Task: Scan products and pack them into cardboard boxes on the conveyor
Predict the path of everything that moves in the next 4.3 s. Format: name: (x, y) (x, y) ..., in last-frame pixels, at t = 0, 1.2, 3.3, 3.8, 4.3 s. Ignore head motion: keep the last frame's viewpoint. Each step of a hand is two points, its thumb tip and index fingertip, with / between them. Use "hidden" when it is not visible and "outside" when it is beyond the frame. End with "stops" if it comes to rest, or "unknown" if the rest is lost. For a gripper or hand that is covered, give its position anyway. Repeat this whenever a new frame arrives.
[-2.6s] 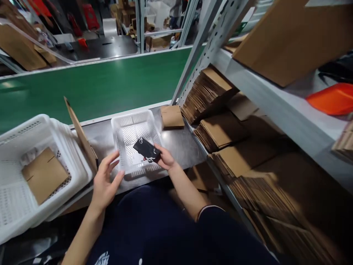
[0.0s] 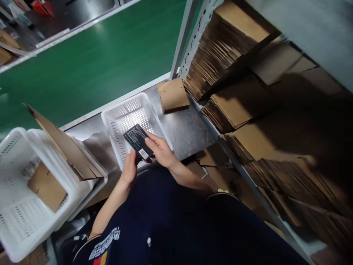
white perforated plastic basket: (30, 191) (30, 191) outside (13, 256) outside
flat slotted cardboard piece: (47, 187) (47, 187) (32, 192) hidden hidden
left hand: (135, 146)/(147, 153) (140, 151)/(136, 141) outside unknown
right hand: (144, 138)/(137, 129) (161, 130)/(158, 133) unknown

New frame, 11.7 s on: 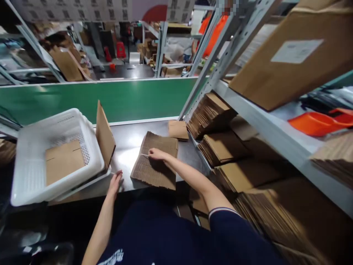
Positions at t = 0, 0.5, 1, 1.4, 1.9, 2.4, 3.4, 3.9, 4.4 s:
thin white binding string: (145, 155) (171, 162) (169, 164) (161, 162) (151, 160) (148, 161) (146, 158) stops
left hand: (123, 171)/(123, 171) (157, 159)/(156, 157) (156, 157)/(154, 157) (151, 158)/(149, 159) (156, 160)/(153, 161) (157, 159)/(154, 159) (138, 158)/(136, 157) (143, 161)/(134, 155) (143, 161)/(136, 156)
right hand: (150, 156)/(149, 157) (166, 162)/(165, 160) (164, 159)/(163, 158) (157, 158)/(157, 159) (156, 158)/(157, 161) (157, 159)/(155, 160) unknown

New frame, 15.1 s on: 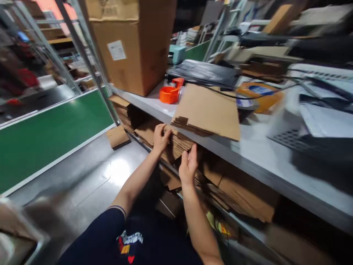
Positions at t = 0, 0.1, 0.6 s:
left hand: (167, 130)/(165, 125) (158, 133)/(154, 125) (103, 199)/(104, 200)
right hand: (184, 154)/(194, 143) (185, 160)/(196, 148) (154, 197)/(152, 185)

